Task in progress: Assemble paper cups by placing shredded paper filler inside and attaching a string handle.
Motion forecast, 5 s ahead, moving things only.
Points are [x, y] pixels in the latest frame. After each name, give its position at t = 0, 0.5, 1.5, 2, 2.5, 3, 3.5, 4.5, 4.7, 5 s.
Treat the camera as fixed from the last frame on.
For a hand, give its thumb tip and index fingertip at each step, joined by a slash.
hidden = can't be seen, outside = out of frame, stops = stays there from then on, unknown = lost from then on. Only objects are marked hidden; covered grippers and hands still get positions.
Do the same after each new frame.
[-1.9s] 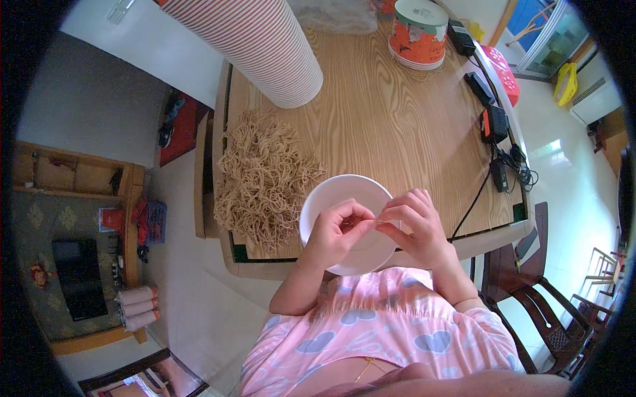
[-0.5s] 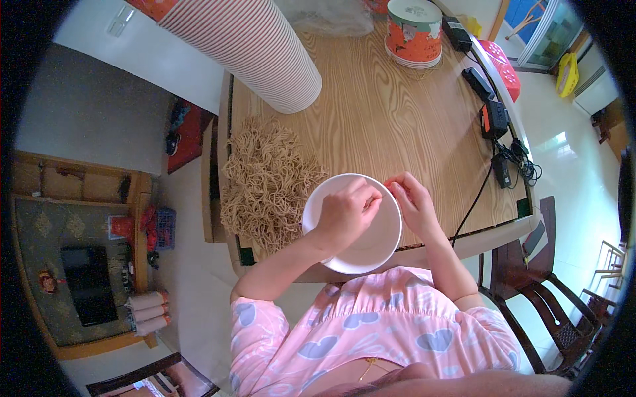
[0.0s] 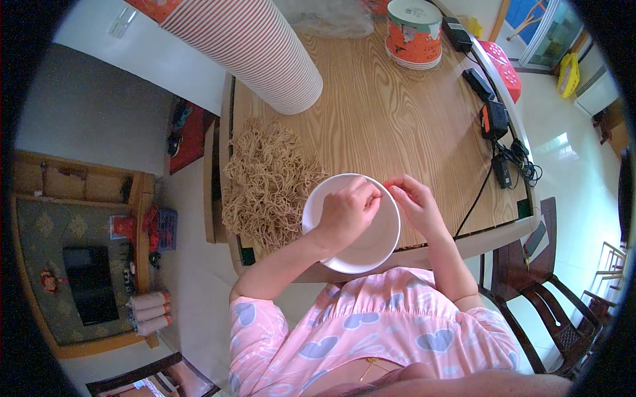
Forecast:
orange printed paper cup: [352, 224] [352, 224] [352, 223] [382, 234] [389, 232] [390, 234] [392, 236] [390, 230] stops
tan string handle: [383, 194] [382, 193] [383, 189] [383, 185] [392, 249] [372, 189] [373, 192] [379, 229] [382, 228] [376, 184]
left hand: [376, 201]/[374, 198] [374, 199]/[372, 196] [374, 199]/[374, 191] [375, 191]/[372, 182] [383, 179]/[383, 181] [365, 170]/[366, 178] [371, 181]/[376, 182] [369, 177]/[373, 176] [371, 174]/[374, 173] [372, 170]/[375, 170]
right hand: [392, 188]/[385, 187] [391, 189]/[384, 187] [388, 188]/[387, 187] [392, 172]/[393, 171] [384, 179]/[383, 171] [382, 195]/[380, 184] [377, 188]/[376, 182] [373, 184]/[371, 180] [376, 182]/[376, 177] [379, 172]/[375, 168]

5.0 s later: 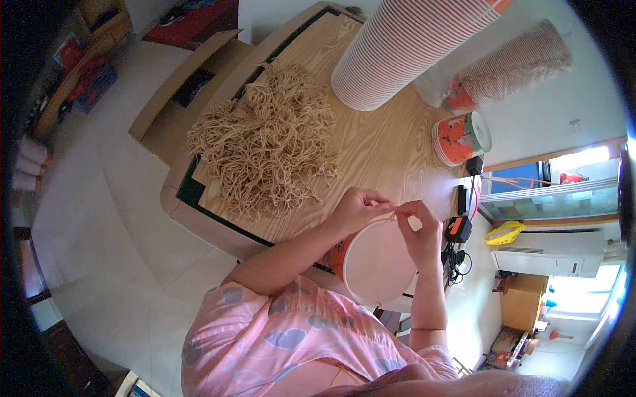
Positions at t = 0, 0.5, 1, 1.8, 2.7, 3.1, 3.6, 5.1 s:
tan string handle: [388, 220] [375, 253] stops

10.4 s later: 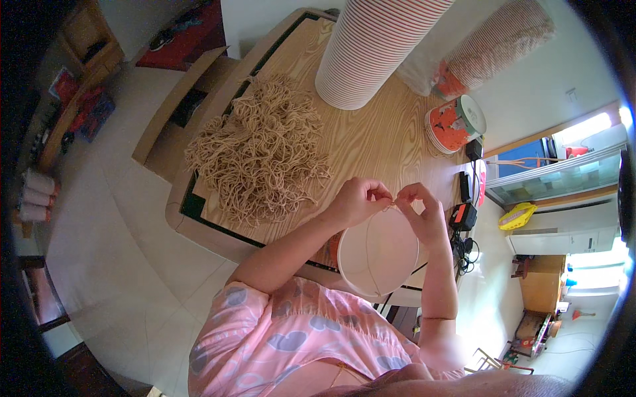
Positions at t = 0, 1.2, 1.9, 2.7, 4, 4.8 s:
orange printed paper cup: [376, 250] [375, 251] [376, 251] [371, 252] [365, 277] [366, 278]
tan string handle: [366, 245] [366, 246] [367, 247] [376, 245] [363, 259] [343, 253]
left hand: [389, 203]/[386, 199] [389, 204]/[387, 200] [387, 204]/[385, 201] [379, 190]/[381, 184] [367, 226]/[367, 223] [372, 222]/[377, 218]
right hand: [400, 201]/[402, 197] [399, 202]/[400, 200] [398, 202]/[401, 200] [393, 216]/[394, 208] [381, 239]/[385, 236] [383, 236]/[389, 235]

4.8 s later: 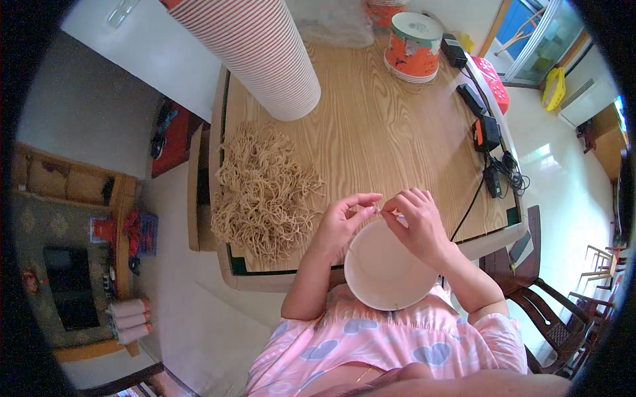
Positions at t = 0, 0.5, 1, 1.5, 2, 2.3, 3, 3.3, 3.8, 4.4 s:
tan string handle: [356, 250] [353, 249] [357, 256] [361, 258] [390, 261] [387, 261] [379, 261] stops
left hand: [372, 206]/[378, 198] [365, 205]/[370, 202] [372, 212]/[374, 211] [369, 207]/[371, 205] [374, 217]/[378, 203] [372, 217]/[373, 211] [369, 218]/[367, 212] [370, 214]/[368, 207] [364, 206]/[364, 203] [362, 200]/[362, 199]
right hand: [386, 216]/[391, 211] [381, 221]/[386, 215] [385, 219]/[389, 214] [382, 220]/[383, 215] [383, 217]/[383, 213] [383, 217]/[384, 213] [385, 217]/[384, 212] [379, 215]/[380, 212] stops

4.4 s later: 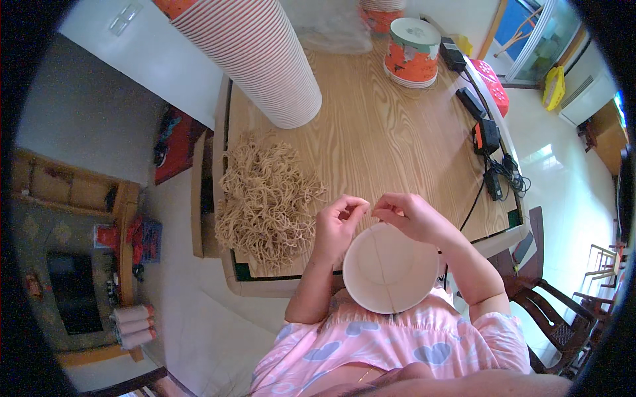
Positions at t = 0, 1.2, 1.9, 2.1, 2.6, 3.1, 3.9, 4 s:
orange printed paper cup: [390, 267] [390, 266] [385, 235] [386, 238] [386, 238] [385, 239] [394, 235] [392, 235]
tan string handle: [381, 264] [365, 232] [381, 245] [384, 259] [379, 264] [383, 259] stops
left hand: [363, 206]/[363, 205] [352, 205]/[356, 205] [374, 236]/[372, 229] [376, 247]/[374, 244] [368, 255]/[367, 251] [375, 248]/[373, 243] stops
right hand: [379, 215]/[379, 214] [390, 214]/[393, 218] [386, 236]/[388, 231] [390, 241]/[391, 237] [402, 257]/[402, 250] [405, 270]/[404, 256] [401, 262]/[394, 252] [400, 261]/[394, 252]

